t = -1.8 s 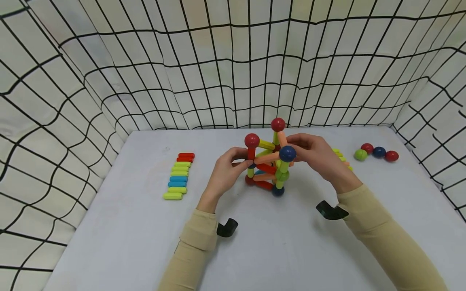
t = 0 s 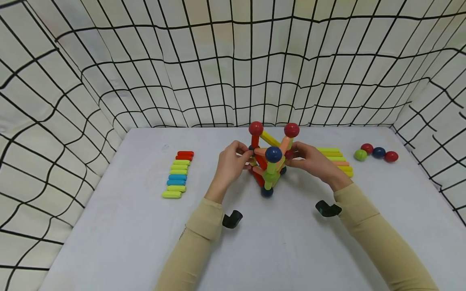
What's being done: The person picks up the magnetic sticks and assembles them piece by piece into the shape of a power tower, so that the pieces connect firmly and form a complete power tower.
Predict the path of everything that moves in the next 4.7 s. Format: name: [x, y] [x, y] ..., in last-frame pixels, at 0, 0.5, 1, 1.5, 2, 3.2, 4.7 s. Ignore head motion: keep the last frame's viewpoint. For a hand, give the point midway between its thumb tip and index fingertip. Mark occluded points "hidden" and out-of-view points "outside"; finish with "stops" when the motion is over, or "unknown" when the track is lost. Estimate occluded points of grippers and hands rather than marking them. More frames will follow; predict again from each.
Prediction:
long orange magnetic stick: [284, 145] [279, 153] stops
short lime magnetic stick: [171, 194] [171, 194] [173, 196] [175, 197] [180, 202] [216, 178] [261, 135]
left hand: [242, 152] [240, 160] [175, 189] [169, 197] [173, 201] [207, 179] [247, 131]
right hand: [275, 157] [272, 164] [272, 165] [272, 165] [272, 165] [272, 165] [268, 165]

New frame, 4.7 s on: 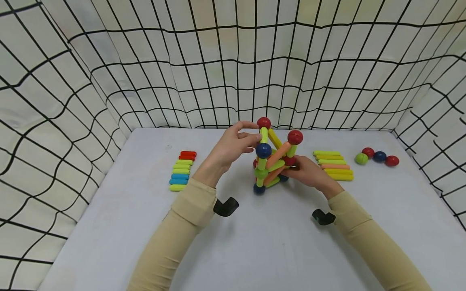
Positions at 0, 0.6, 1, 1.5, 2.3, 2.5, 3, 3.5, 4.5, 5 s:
long orange magnetic stick: [278, 155] [278, 155] [275, 154] [272, 139] stops
short lime magnetic stick: [264, 136] [263, 135] [266, 131] [277, 129] stops
short lime magnetic stick: [178, 188] [178, 188] [178, 188] [178, 188] [178, 188] [180, 189] [194, 187] [249, 142] [262, 136] [262, 136]
left hand: [249, 132] [250, 167] [246, 168] [243, 150] [172, 183] [169, 184] [188, 185] [236, 138] [249, 133] [238, 147]
right hand: [270, 166] [271, 169] [274, 176] [264, 189] [274, 166] stops

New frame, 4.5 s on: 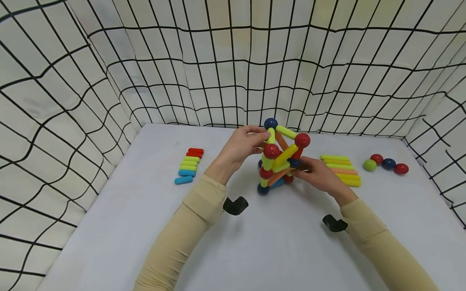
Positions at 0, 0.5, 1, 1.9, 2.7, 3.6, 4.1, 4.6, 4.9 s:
magnetic stick-and-ball tower: [279, 158] [279, 158] [279, 158] [279, 158] [275, 159] [271, 159] stops
long orange magnetic stick: [281, 141] [281, 141] [281, 141] [281, 141] [274, 142] [271, 140] stops
short lime magnetic stick: [286, 132] [286, 132] [286, 132] [286, 132] [290, 135] [284, 141] [284, 141] [283, 140] [286, 134]
short lime magnetic stick: [271, 137] [270, 137] [270, 137] [270, 137] [275, 129] [276, 130] [276, 130] [274, 128] [272, 126]
short blue magnetic stick: [183, 180] [183, 180] [186, 181] [232, 185] [255, 170] [262, 142] [266, 139] [265, 138] [269, 139]
left hand: [258, 133] [247, 146] [184, 174] [224, 182] [248, 165] [249, 137] [251, 137] [241, 134] [246, 139]
right hand: [281, 168] [281, 169] [282, 169] [281, 170] [275, 179] [283, 156] [283, 155] [278, 152] [277, 145]

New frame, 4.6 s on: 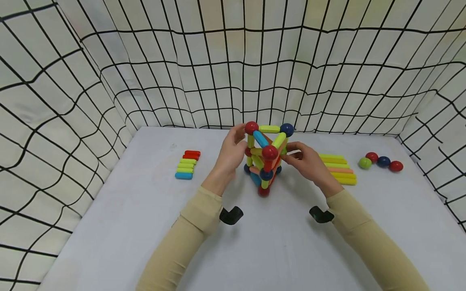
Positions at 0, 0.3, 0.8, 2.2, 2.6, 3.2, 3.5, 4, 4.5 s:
short lime magnetic stick: [269, 129] [267, 126] [260, 130] stops
short blue magnetic stick: [183, 175] [183, 175] [183, 175] [187, 180] [202, 172] [236, 130] [249, 125] stops
left hand: [237, 135] [241, 140] [239, 147] [179, 180] [194, 172] [224, 131] [238, 127] [237, 127] [231, 154]
right hand: [274, 152] [273, 146] [270, 148] [272, 166] [272, 166] [272, 166] [272, 166] [272, 166] [278, 154]

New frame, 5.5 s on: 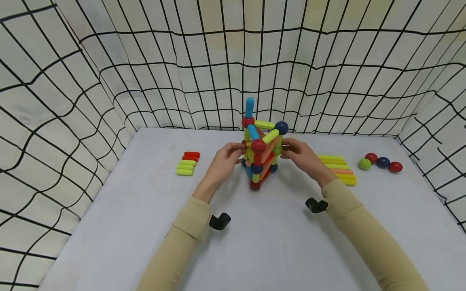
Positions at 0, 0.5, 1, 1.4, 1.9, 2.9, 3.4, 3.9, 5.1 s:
short lime magnetic stick: [264, 125] [272, 129] stops
short blue magnetic stick: [249, 107] [263, 107] [267, 108] stops
short lime magnetic stick: [184, 172] [184, 172] [184, 172] [187, 175] [226, 143] [251, 129] stops
short lime magnetic stick: [185, 167] [185, 167] [185, 167] [185, 167] [185, 167] [185, 167] [185, 167] [190, 170] [220, 162]
left hand: [234, 148] [229, 145] [180, 162] [178, 174] [217, 144] [241, 130] [236, 133] [183, 159] [212, 164]
right hand: [269, 147] [270, 160] [275, 160] [274, 160] [273, 160] [272, 159] [272, 160] [272, 160] [278, 153]

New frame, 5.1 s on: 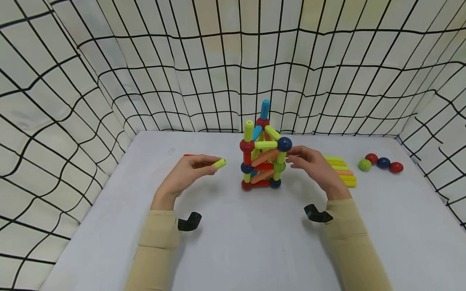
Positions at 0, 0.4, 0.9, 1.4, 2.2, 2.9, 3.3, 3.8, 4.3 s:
short lime magnetic stick: [273, 133] [273, 133] [274, 134] [276, 140] [278, 143] [278, 143] [278, 143] [278, 143] hidden
short blue magnetic stick: [265, 110] [265, 110] [266, 110] [282, 116] [283, 117] [283, 117] [283, 117] [283, 117] [280, 113]
short lime magnetic stick: [248, 131] [248, 131] [248, 131] [246, 122] stops
short lime magnetic stick: [218, 165] [247, 184] [254, 174] [248, 161] [277, 137] [274, 141] [273, 142] [273, 142] [279, 137]
left hand: [210, 166] [238, 181] [245, 169] [240, 158] [263, 137] [265, 143] [264, 143] [224, 127] [233, 131]
right hand: [276, 155] [265, 139] [260, 141] [266, 145] [267, 145] [267, 146] [269, 145] [271, 158] [271, 153]

